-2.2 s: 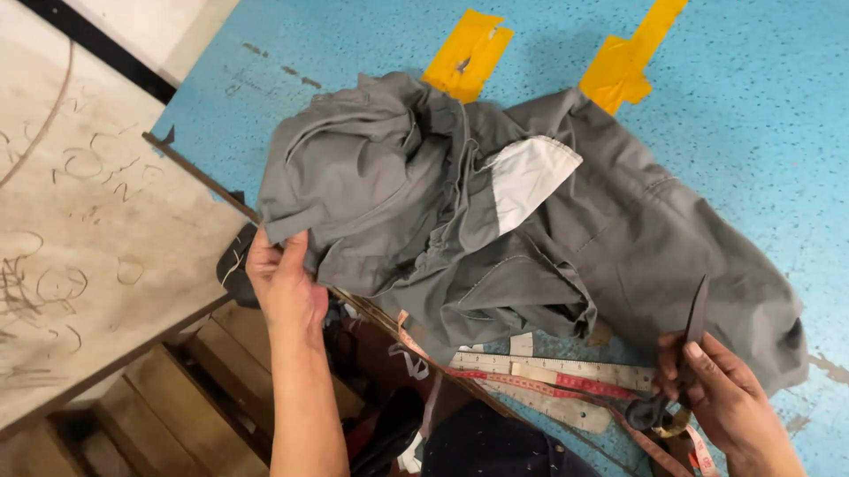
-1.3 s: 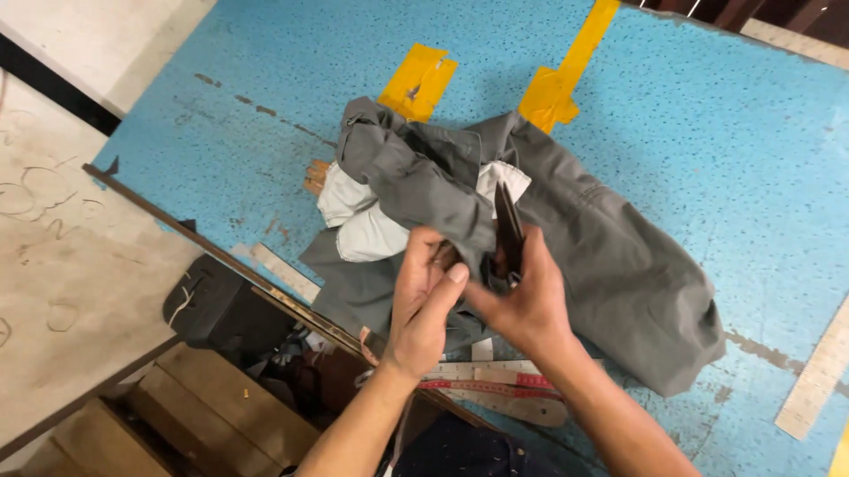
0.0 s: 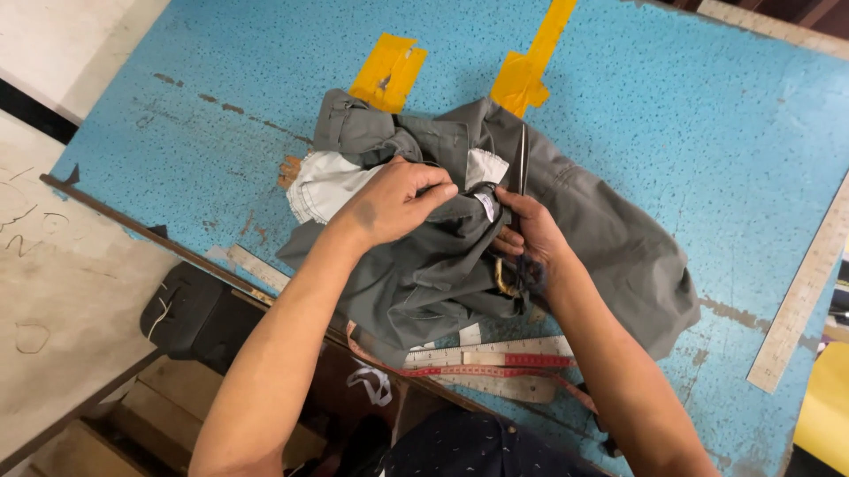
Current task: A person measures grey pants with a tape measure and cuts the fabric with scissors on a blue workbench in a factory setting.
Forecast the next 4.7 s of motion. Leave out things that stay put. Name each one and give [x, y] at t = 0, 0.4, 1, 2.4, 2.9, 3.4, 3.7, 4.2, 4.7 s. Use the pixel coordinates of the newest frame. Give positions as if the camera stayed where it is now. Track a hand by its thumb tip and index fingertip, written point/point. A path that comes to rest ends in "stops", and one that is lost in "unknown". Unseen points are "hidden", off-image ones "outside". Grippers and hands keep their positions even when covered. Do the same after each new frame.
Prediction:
grey pants: [484, 238] [482, 239] [474, 220] [471, 233] [475, 162] [481, 159] [474, 170] [477, 155] [514, 150]
black tailor's scissors: [520, 219] [516, 220] [581, 160] [576, 59] [649, 68] [726, 76] [572, 304] [723, 203] hidden
left hand: [455, 187]/[451, 209] [449, 191]/[442, 214] [354, 183]/[377, 165] [395, 227]/[351, 213] [334, 216]/[337, 164] [386, 171]/[357, 108] [395, 248]/[366, 205] [363, 208]/[344, 188] [287, 184]/[283, 171]
right hand: [499, 195]/[492, 198] [494, 196]/[490, 205] [558, 145]/[554, 151] [532, 39]/[535, 52] unknown

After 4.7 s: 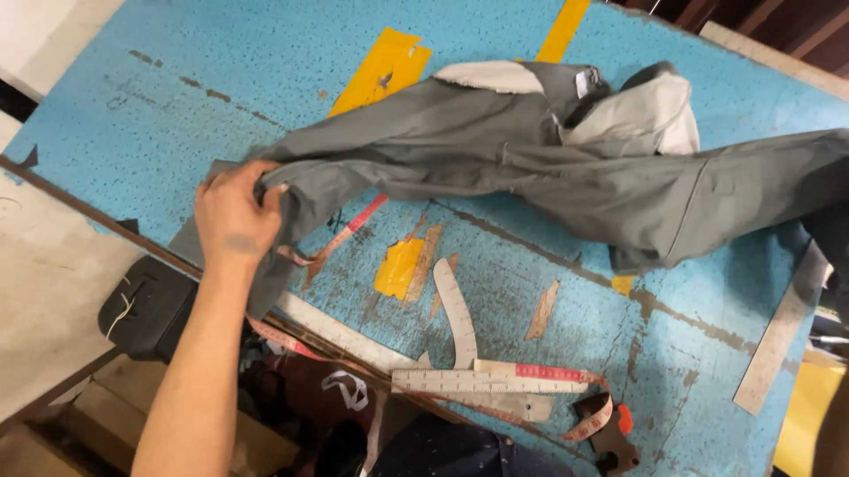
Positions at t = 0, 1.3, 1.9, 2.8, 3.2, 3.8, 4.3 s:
grey pants: [524, 166] [494, 169] [477, 170] [495, 185] [528, 115] [544, 157] [559, 181]
black tailor's scissors: hidden [554, 337] [535, 311] [564, 321] stops
left hand: [279, 187]/[276, 172] [287, 228]/[263, 234] [237, 297]/[205, 303] [87, 167]/[57, 179] [194, 189]/[143, 196] [285, 239]/[264, 231] [189, 209]/[184, 215]
right hand: [775, 210]/[791, 195] [544, 340]/[540, 311] [531, 303]/[538, 272] [751, 136]/[760, 121] [820, 119]/[846, 87] [707, 221]/[715, 202] [685, 248]/[701, 230]

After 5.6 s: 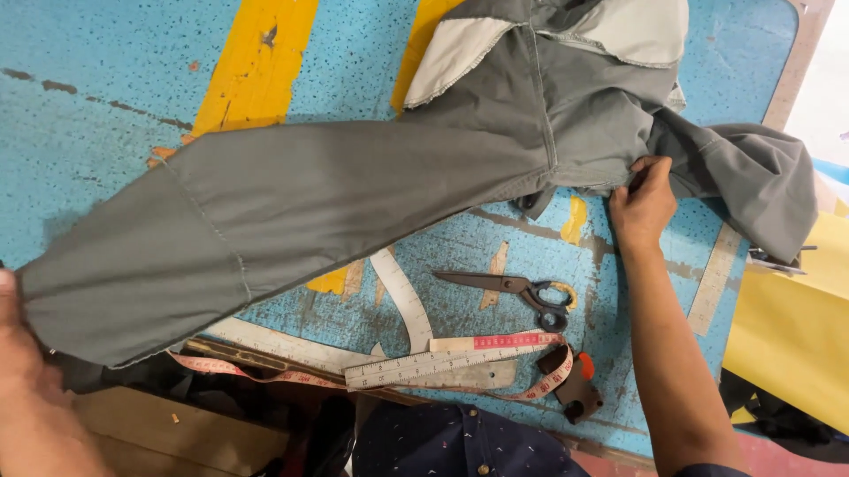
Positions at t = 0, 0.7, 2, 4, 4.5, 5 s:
grey pants: [478, 152] [464, 149] [440, 152] [420, 180] [420, 180] [413, 172]
left hand: [37, 278]/[39, 265] [36, 297]/[25, 251] outside unknown
right hand: [627, 197]/[642, 174] [626, 197]/[641, 173] [621, 225]/[643, 197] unknown

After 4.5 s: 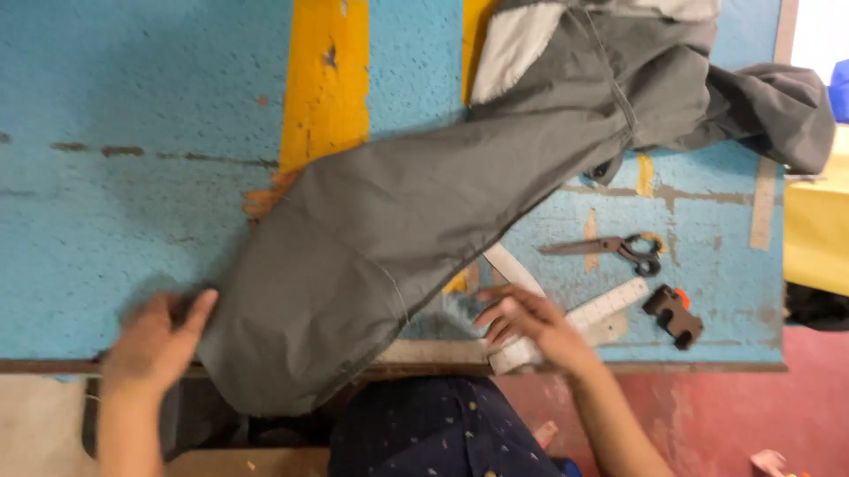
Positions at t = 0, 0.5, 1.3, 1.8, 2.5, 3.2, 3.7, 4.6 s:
grey pants: [517, 159] [510, 154] [524, 139] [498, 152] [463, 170] [522, 140] [522, 140] [530, 141]
grey fabric offcut: hidden hidden [70, 348] [189, 306] [154, 332] [332, 264] [527, 276] [713, 258]
left hand: [209, 292]/[177, 308] [248, 346]/[228, 317] outside [104, 305]/[93, 320] [72, 337]/[60, 318] [300, 242]/[296, 227] [500, 308]/[489, 277] [475, 246]/[454, 213]
right hand: [506, 304]/[482, 297] [414, 289]/[428, 315] [496, 162]/[477, 164] [487, 156]/[476, 156] [477, 171]/[460, 160] [403, 288]/[417, 226] [553, 266]/[554, 255] [742, 257]/[749, 247]

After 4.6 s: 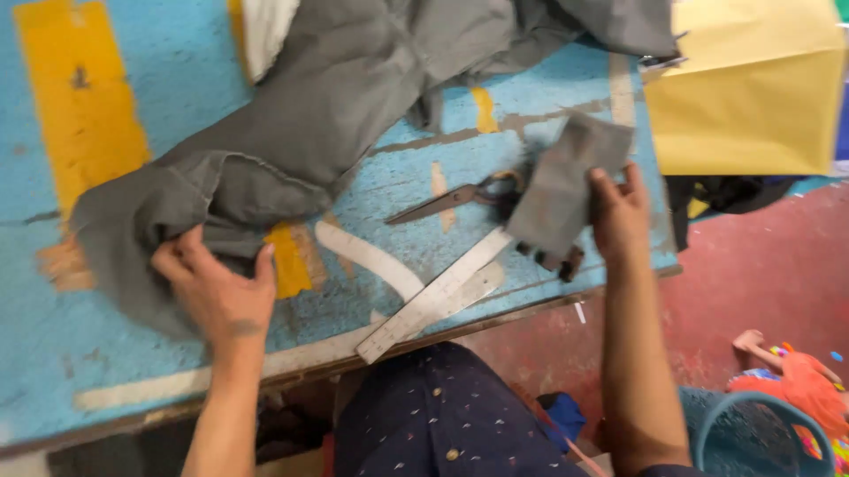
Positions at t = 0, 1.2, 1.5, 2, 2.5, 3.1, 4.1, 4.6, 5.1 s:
grey pants: [332, 106] [340, 118] [340, 118] [340, 118] [374, 90] [344, 95] [319, 115] [316, 115] [323, 112]
grey fabric offcut: [568, 186] [507, 207] [505, 213] [501, 215] [494, 219] [488, 222] stops
left hand: [272, 241]/[206, 217] [459, 264]/[453, 258] [452, 263]/[445, 254] [449, 264]/[448, 256] [291, 284]/[236, 274] [175, 312]/[203, 330] [143, 316]/[145, 317] [72, 351]/[71, 346] [132, 398]/[47, 405]
right hand: [597, 177]/[605, 164] [538, 208]/[550, 179] [544, 195]/[547, 166] [541, 197]/[551, 165] [554, 200]/[579, 166] [257, 326]/[259, 291] [197, 337]/[204, 293] [222, 274]/[207, 260] [217, 287]/[221, 308]

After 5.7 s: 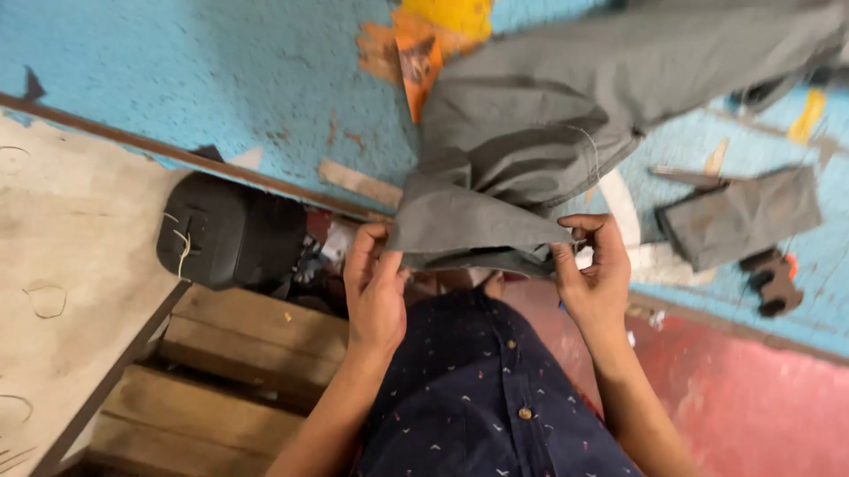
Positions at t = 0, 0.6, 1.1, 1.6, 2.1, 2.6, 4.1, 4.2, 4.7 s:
grey pants: [584, 99] [512, 171] [586, 87] [684, 35] outside outside outside outside outside
left hand: [399, 237]/[405, 240] [461, 294]/[490, 238] [525, 247]/[527, 191] unknown
right hand: [558, 235]/[567, 223] [566, 290]/[564, 282] [583, 266]/[595, 248] outside outside outside outside outside outside

